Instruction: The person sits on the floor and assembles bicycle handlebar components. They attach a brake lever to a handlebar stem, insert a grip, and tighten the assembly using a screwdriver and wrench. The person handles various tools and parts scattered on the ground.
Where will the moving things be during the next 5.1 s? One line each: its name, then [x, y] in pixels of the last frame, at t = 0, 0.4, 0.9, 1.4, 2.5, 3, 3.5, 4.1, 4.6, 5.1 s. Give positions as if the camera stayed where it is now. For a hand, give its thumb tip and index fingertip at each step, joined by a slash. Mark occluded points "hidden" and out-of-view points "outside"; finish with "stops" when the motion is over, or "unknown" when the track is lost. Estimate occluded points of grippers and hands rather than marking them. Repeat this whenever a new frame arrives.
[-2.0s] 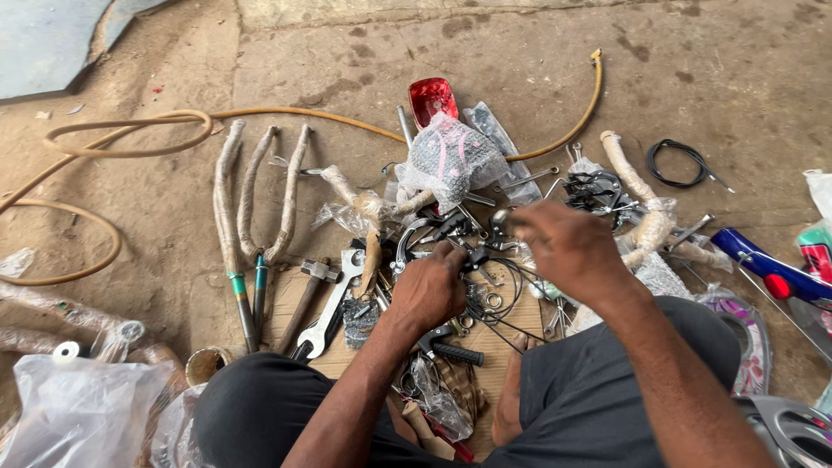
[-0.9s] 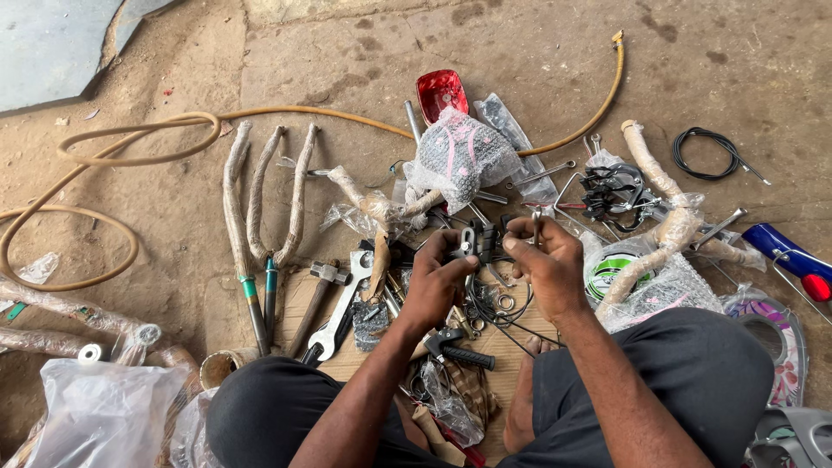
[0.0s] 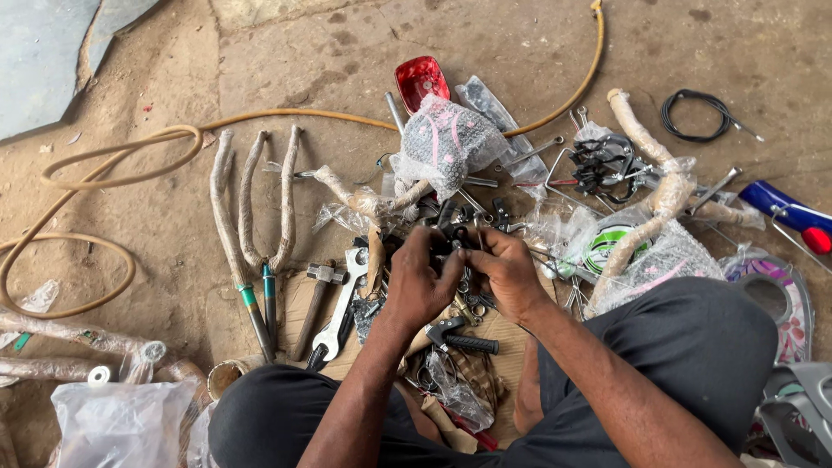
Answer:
small steel wrench: [480, 239] [477, 243] [480, 237] [481, 238] [498, 224] [476, 251] [478, 251] [496, 237] [506, 223] [467, 223]
left hand: [458, 251]/[442, 242] [465, 246]/[461, 237] [457, 247]/[464, 231] [460, 244]/[455, 232] [432, 226]/[434, 244] [438, 253]/[441, 247] [451, 254]/[449, 259] [448, 256]/[471, 263] [411, 223]/[463, 249] [420, 217]/[464, 245]
right hand: [466, 252]/[460, 241] [464, 258]/[463, 251] [476, 245]/[464, 246] [461, 251]/[460, 250] [475, 226]/[470, 216] [457, 250]/[457, 224] [468, 231]/[465, 215] [469, 249]/[462, 240] [515, 238]/[511, 223] [476, 234]/[474, 224]

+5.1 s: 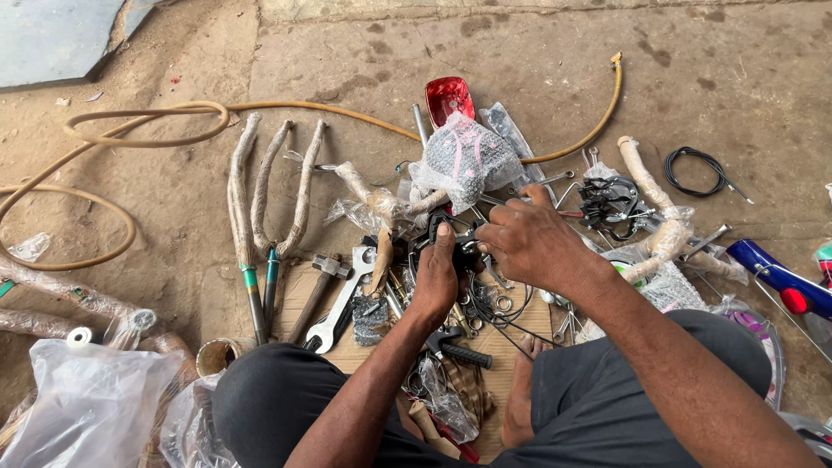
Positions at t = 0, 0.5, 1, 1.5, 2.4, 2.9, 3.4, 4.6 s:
small steel wrench: [481, 239] [459, 271] [489, 241] [480, 260] [483, 260] [482, 256] [489, 247] [475, 237]
left hand: [439, 227]/[474, 260] [437, 223]/[468, 251] [455, 235]/[476, 273] [434, 222]/[461, 256] [442, 225]/[464, 262] [446, 235]/[466, 269] [448, 229]/[472, 264] [449, 222]/[457, 258]
right hand: [488, 251]/[487, 241] [458, 338]/[452, 319] [500, 219]/[502, 211] [501, 273]/[498, 285] [490, 269]/[490, 258] [483, 250]/[487, 254] [496, 244]/[503, 237] [481, 244]/[491, 232]

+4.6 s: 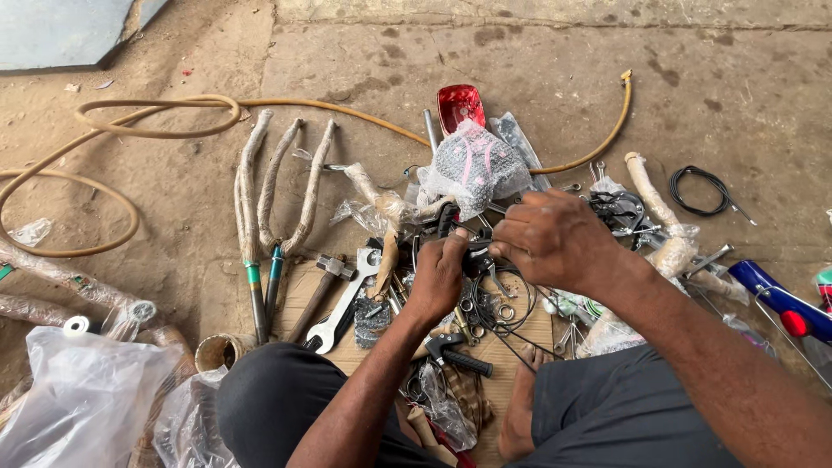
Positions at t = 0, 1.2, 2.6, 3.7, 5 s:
small steel wrench: [486, 246] [488, 249] [485, 250] [522, 231] [478, 260]
left hand: [458, 230]/[464, 265] [450, 231]/[469, 260] [448, 232]/[465, 266] [463, 261]/[464, 277] [460, 268]/[466, 245]
right hand: [493, 253]/[503, 242] [485, 251]/[504, 247] [479, 254]/[496, 248] [516, 231]/[519, 239] [493, 251]/[485, 234]

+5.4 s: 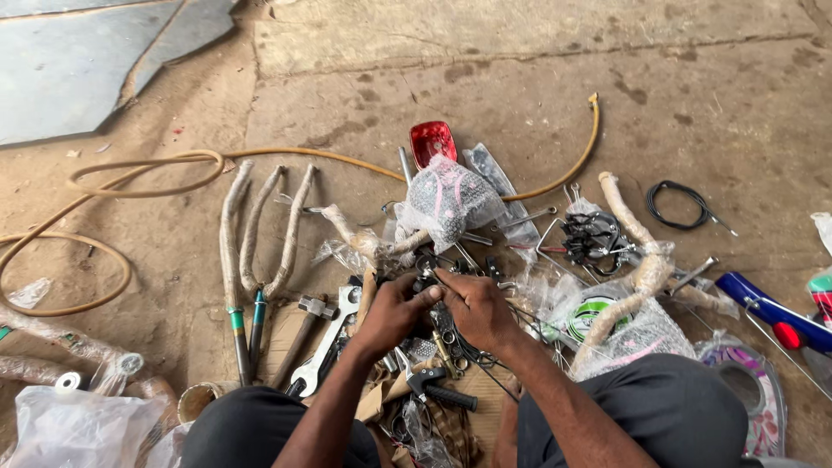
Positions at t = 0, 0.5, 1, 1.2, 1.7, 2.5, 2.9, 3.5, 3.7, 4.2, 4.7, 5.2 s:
black brake caliper with cable: [429, 282] [440, 294] [439, 289] [442, 293] [439, 299] [447, 306] [449, 300] [455, 313] [455, 316] [454, 319] stops
small steel wrench: [439, 277] [452, 279] [452, 288] [453, 295] [450, 294] [495, 256] [461, 267] [470, 274] [469, 274] [463, 285] [467, 272] [463, 283]
left hand: [438, 290]/[435, 282] [455, 297]/[447, 296] [430, 279]/[442, 309] [431, 289]/[445, 305] [434, 297]/[447, 309] [438, 289]/[455, 326] [453, 310]/[458, 296] [459, 317]/[465, 308] [463, 317]/[473, 316] [470, 322]/[476, 316] [470, 324]/[478, 321] [476, 323]/[482, 325]
right hand: [442, 288]/[438, 268] [459, 293]/[450, 273] [465, 301]/[451, 278] [464, 306]/[450, 280] [449, 299]/[446, 273] [515, 229]/[486, 262] [464, 270]/[461, 272] [464, 288]/[460, 289] [468, 285]/[461, 290] [453, 300]/[461, 291] [457, 281]/[464, 290] [458, 294]/[462, 299]

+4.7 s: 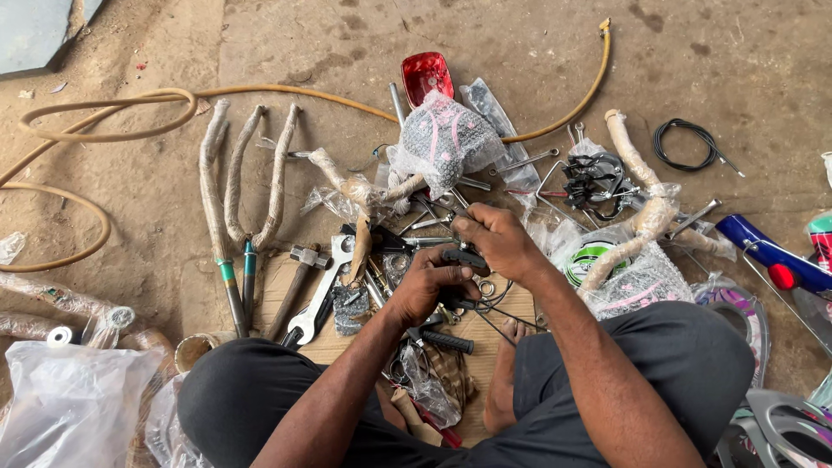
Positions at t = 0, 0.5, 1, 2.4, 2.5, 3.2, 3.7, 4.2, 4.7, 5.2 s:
black brake caliper with cable: [459, 266] [459, 267] [450, 257] [436, 221] [437, 221] [467, 337] [455, 256] [438, 244] [431, 225] [436, 233]
small steel wrench: [465, 218] [462, 229] [468, 215] [467, 212] [465, 212] [427, 247] [492, 230] [471, 235] [457, 222] [459, 231]
left hand: [469, 270]/[477, 268] [475, 269]/[482, 271] [460, 257]/[468, 260] [458, 220]/[461, 227] [457, 222]/[462, 226] [495, 331]/[495, 321] [464, 268]/[457, 273] [460, 251]/[452, 246] [448, 233]/[440, 216] [456, 243]/[446, 235]
right hand: [456, 228]/[462, 237] [457, 240]/[461, 246] [453, 235]/[462, 244] [474, 220]/[456, 198] [473, 222]/[453, 198] [425, 254]/[429, 252] [494, 228]/[494, 226] [489, 240]/[464, 223] [473, 230]/[453, 208] [478, 234]/[452, 213]

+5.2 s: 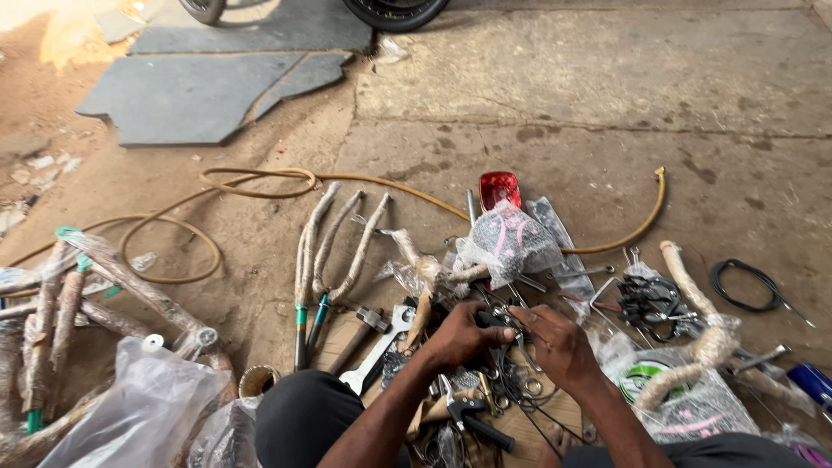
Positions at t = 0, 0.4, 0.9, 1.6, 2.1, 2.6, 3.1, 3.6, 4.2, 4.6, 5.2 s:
black brake caliper with cable: [494, 321] [495, 322] [491, 324] [488, 359] [486, 387] [489, 363] [546, 317] [516, 320] [504, 336] [495, 325] [453, 309]
small steel wrench: [515, 325] [519, 330] [518, 334] [505, 357] [504, 379] [560, 316] [583, 335] [555, 334] [672, 340] [603, 307] [482, 391]
left hand: [513, 333]/[502, 327] [516, 333]/[506, 324] [513, 341]/[500, 325] [508, 367]/[492, 366] [506, 396]/[484, 399] [499, 332]/[496, 347] [502, 281]/[532, 283] [470, 292]/[508, 289] [508, 329]/[498, 324] [501, 321]/[492, 316] [461, 307]/[456, 307]
right hand: [533, 332]/[511, 306] [528, 333]/[512, 306] [530, 342]/[512, 317] [521, 366]/[495, 341] [519, 395]/[510, 382] [554, 321]/[567, 306] [566, 340]/[556, 329] [540, 350]/[528, 345] [669, 321]/[658, 328] [581, 321]/[576, 315] [481, 388]/[476, 380]

